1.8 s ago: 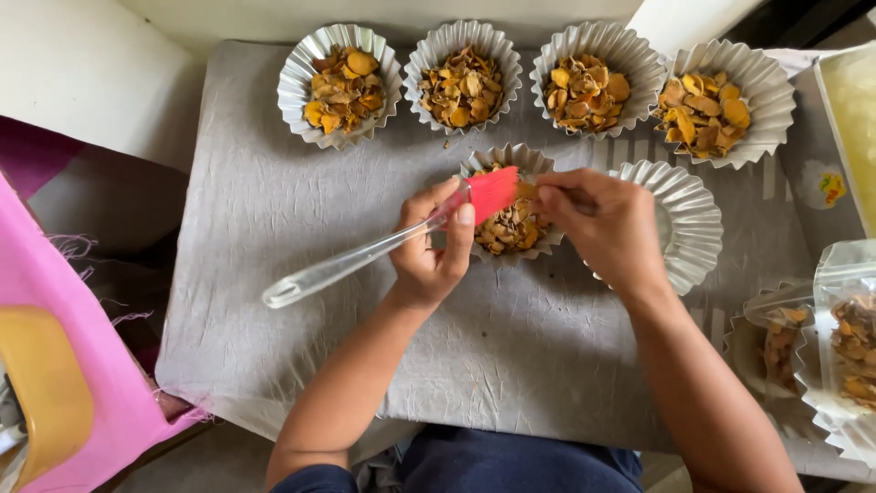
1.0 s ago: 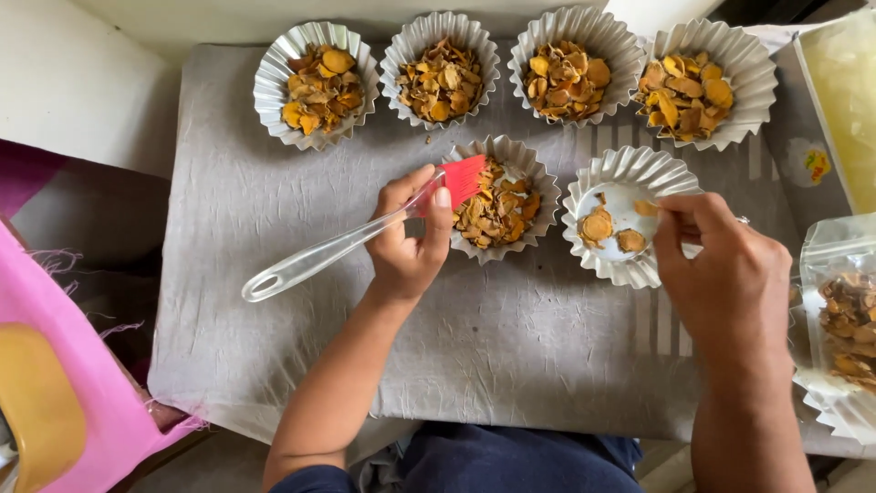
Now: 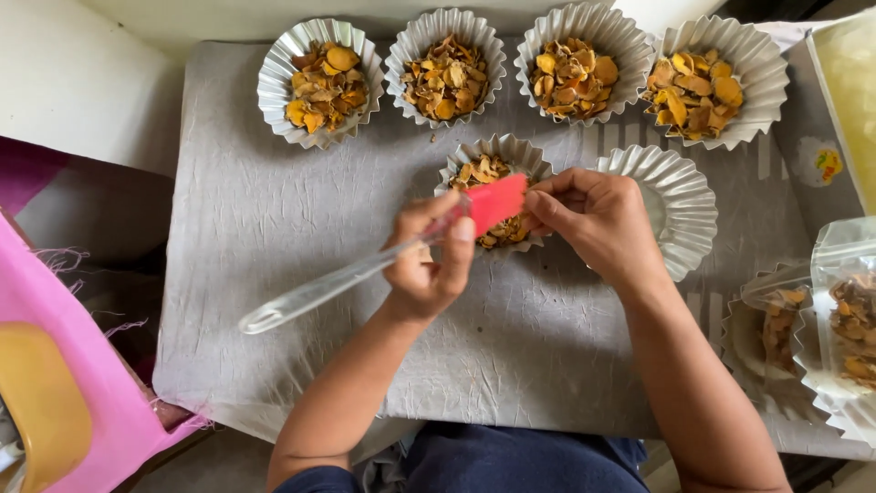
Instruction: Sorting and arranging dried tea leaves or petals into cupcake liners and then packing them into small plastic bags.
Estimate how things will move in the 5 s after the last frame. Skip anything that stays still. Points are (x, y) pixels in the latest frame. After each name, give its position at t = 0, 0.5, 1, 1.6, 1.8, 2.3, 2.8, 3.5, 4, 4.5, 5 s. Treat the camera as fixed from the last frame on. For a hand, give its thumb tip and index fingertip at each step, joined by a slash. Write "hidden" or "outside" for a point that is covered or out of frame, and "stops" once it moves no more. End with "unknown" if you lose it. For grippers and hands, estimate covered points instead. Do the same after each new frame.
red silicone brush with clear handle: (387, 256) (365, 224) (366, 222) (386, 241) (417, 247) (369, 231) (372, 225) (390, 246) (367, 243) (371, 242) (385, 245)
round dried tan slice: hidden hidden hidden (545, 195) (549, 192) (609, 228) (609, 228) hidden hidden hidden hidden
left hand: (473, 224)/(462, 197) (440, 196)/(423, 168) (435, 186)/(420, 162) (453, 203)/(435, 173) (487, 217)/(481, 191) (439, 197)/(422, 167) (440, 190)/(425, 164) (465, 215)/(459, 193) (437, 197)/(422, 171) (445, 200)/(434, 177) (450, 200)/(434, 172)
right hand: (532, 201)/(531, 197) (626, 229)/(643, 220) (486, 216)/(491, 196) (557, 198)/(552, 202) (555, 206)/(551, 205) (558, 226)/(566, 188) (490, 206)/(497, 205) (599, 196)/(598, 188) (493, 201)/(513, 197) (514, 189)/(519, 195) (608, 204)/(609, 205)

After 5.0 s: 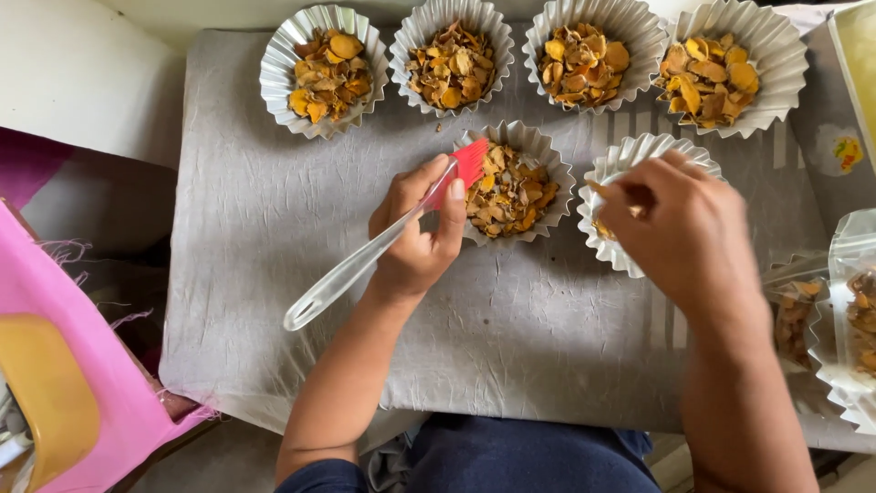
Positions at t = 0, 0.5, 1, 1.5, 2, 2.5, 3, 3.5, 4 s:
red silicone brush with clear handle: (390, 236) (396, 236) (403, 230) (416, 240) (394, 219) (384, 221) (386, 220) (380, 212) (387, 216)
left hand: (457, 189)/(440, 160) (461, 185)/(449, 159) (466, 185)/(456, 160) (491, 208)/(481, 183) (463, 193)/(450, 162) (455, 185)/(439, 156) (459, 185)/(445, 157) (451, 186)/(436, 157) (457, 181)/(441, 154)
right hand: (618, 193)/(619, 194) (544, 181)/(529, 185) (546, 180)/(532, 185) (534, 188)/(532, 192) (679, 203)/(685, 236) (532, 207)/(533, 217) (515, 206)/(526, 214) (588, 200)/(589, 190) (514, 223)/(518, 190)

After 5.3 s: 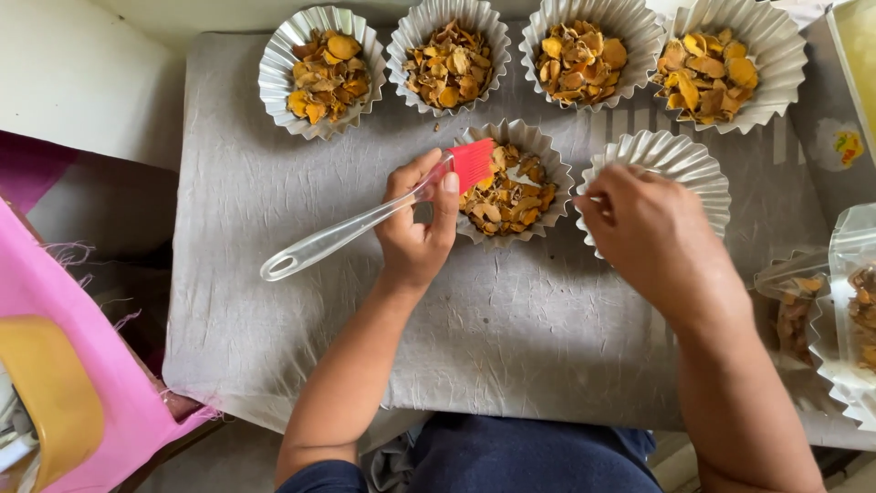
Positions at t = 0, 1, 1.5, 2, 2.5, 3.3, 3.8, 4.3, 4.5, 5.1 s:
red silicone brush with clear handle: (382, 211) (368, 212) (365, 200) (369, 198) (371, 205) (412, 222) (389, 215) (386, 217) (387, 243) (393, 218)
oval dried orange slice: hidden (510, 176) (541, 170) hidden hidden hidden hidden hidden hidden hidden
oval dried yellow slice: hidden hidden hidden hidden hidden hidden hidden (550, 195) (529, 178) (591, 162)
left hand: (451, 185)/(435, 156) (441, 181)/(427, 153) (441, 180)/(429, 157) (442, 178)/(430, 152) (447, 177)/(434, 154) (480, 193)/(474, 168) (457, 185)/(444, 157) (459, 181)/(448, 158) (450, 211)/(432, 181) (463, 191)/(460, 161)
right hand: (592, 203)/(594, 216) (528, 188)/(520, 182) (565, 167)/(556, 166) (579, 206)/(585, 180) (528, 214)/(550, 214) (540, 190)/(523, 148) (604, 192)/(595, 172) (526, 196)/(534, 188) (542, 176)/(541, 151) (604, 163)/(602, 151)

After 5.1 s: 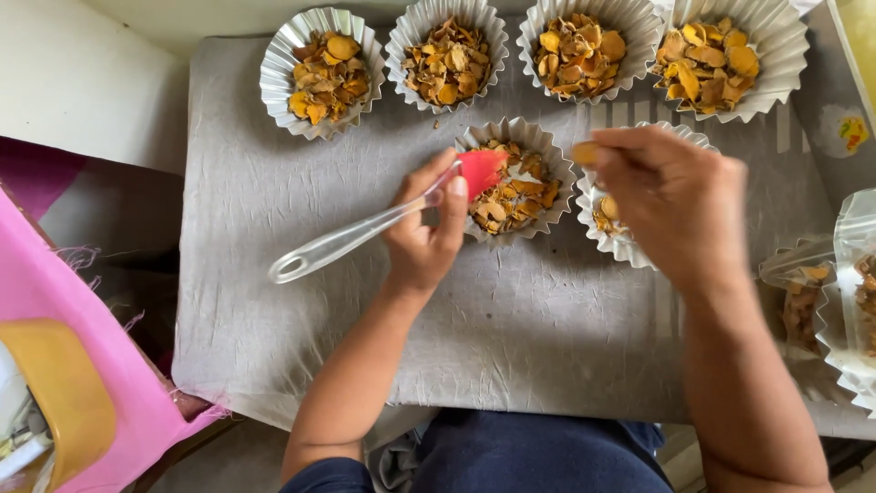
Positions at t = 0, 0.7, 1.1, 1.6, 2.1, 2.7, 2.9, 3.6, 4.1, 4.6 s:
red silicone brush with clear handle: (391, 215) (377, 214) (375, 228) (441, 253) (383, 227) (375, 217) (382, 221) (396, 240) (384, 239) (392, 236)
long dried yellow slice: hidden hidden (506, 181) (518, 158) (643, 210) (643, 210) (643, 210) (643, 210) (643, 210) hidden
left hand: (460, 187)/(457, 157) (443, 177)/(432, 146) (443, 186)/(429, 156) (490, 210)/(490, 187) (446, 183)/(433, 155) (436, 172)/(422, 145) (445, 177)/(434, 148) (462, 198)/(446, 165) (446, 186)/(431, 160) (455, 189)/(442, 161)
right hand: (600, 155)/(598, 144) (495, 230)/(497, 202) (526, 197)/(514, 179) (526, 192)/(526, 169) (616, 190)/(657, 189) (496, 169)/(512, 170) (514, 176)/(512, 168) (631, 182)/(622, 180) (487, 170)/(491, 164) (513, 163)/(515, 163)

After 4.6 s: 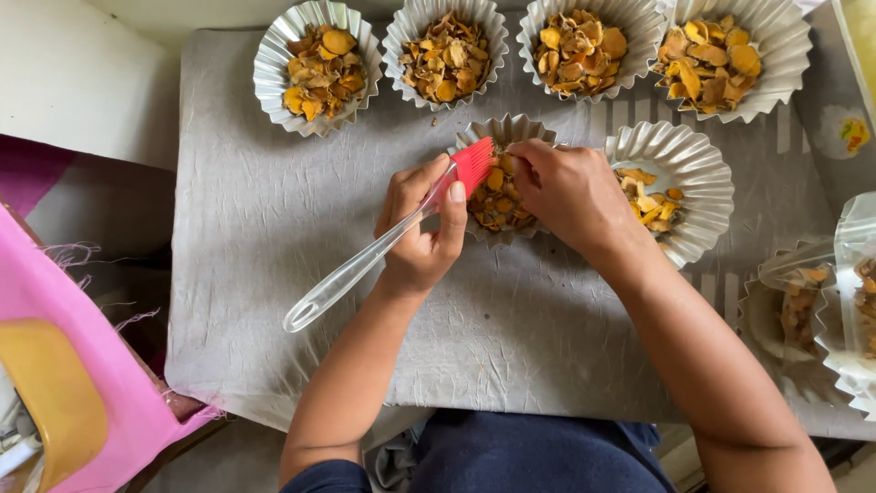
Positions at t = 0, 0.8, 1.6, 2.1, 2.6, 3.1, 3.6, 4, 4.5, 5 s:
red silicone brush with clear handle: (391, 236) (401, 233) (386, 234) (439, 253) (398, 235) (387, 229) (387, 229) (378, 213) (379, 211) (358, 216)
round dried orange slice: (508, 163) (599, 153) (620, 199) (620, 199) (620, 199) (620, 199) (620, 199) hidden hidden hidden
small dried flake: hidden hidden hidden (543, 173) (622, 190) hidden hidden hidden hidden hidden
pale dried flake: hidden hidden hidden hidden hidden hidden hidden (525, 167) (619, 199) hidden
left hand: (456, 188)/(443, 159) (468, 194)/(455, 161) (450, 182)/(435, 153) (493, 204)/(487, 178) (461, 188)/(449, 160) (448, 179)/(437, 151) (450, 178)/(440, 151) (450, 177)/(443, 151) (451, 180)/(440, 152) (422, 172)/(407, 145)
right hand: (515, 161)/(516, 162) (614, 151)/(613, 143) (486, 179)/(508, 185) (545, 174)/(540, 175) (607, 199)/(624, 185) (504, 197)/(521, 198) (511, 188)/(515, 188) (530, 180)/(531, 178) (646, 198)/(648, 213) (493, 181)/(488, 169)

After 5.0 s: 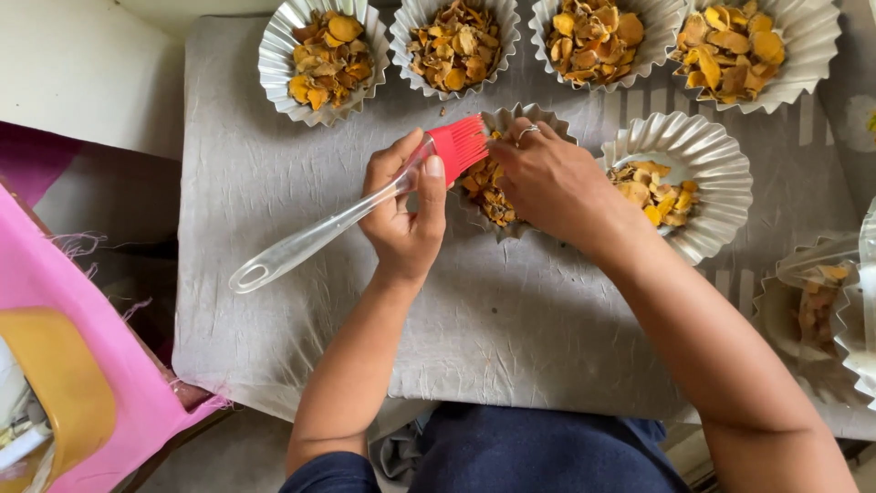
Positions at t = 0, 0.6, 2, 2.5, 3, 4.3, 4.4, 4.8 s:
red silicone brush with clear handle: (363, 208) (370, 212) (397, 233) (401, 231) (396, 212) (374, 192) (372, 191) (378, 199)
left hand: (428, 163)/(413, 136) (442, 169)/(429, 139) (457, 173)/(441, 144) (463, 176)/(450, 148) (470, 193)/(458, 160) (445, 163)/(434, 136) (442, 163)/(432, 136) (454, 172)/(442, 145)
right hand: (501, 173)/(496, 161) (520, 174)/(529, 174) (520, 171)/(529, 158) (522, 164)/(521, 161) (538, 160)/(540, 155) (519, 222)/(525, 206) (512, 220)/(517, 198) (525, 176)/(517, 160)

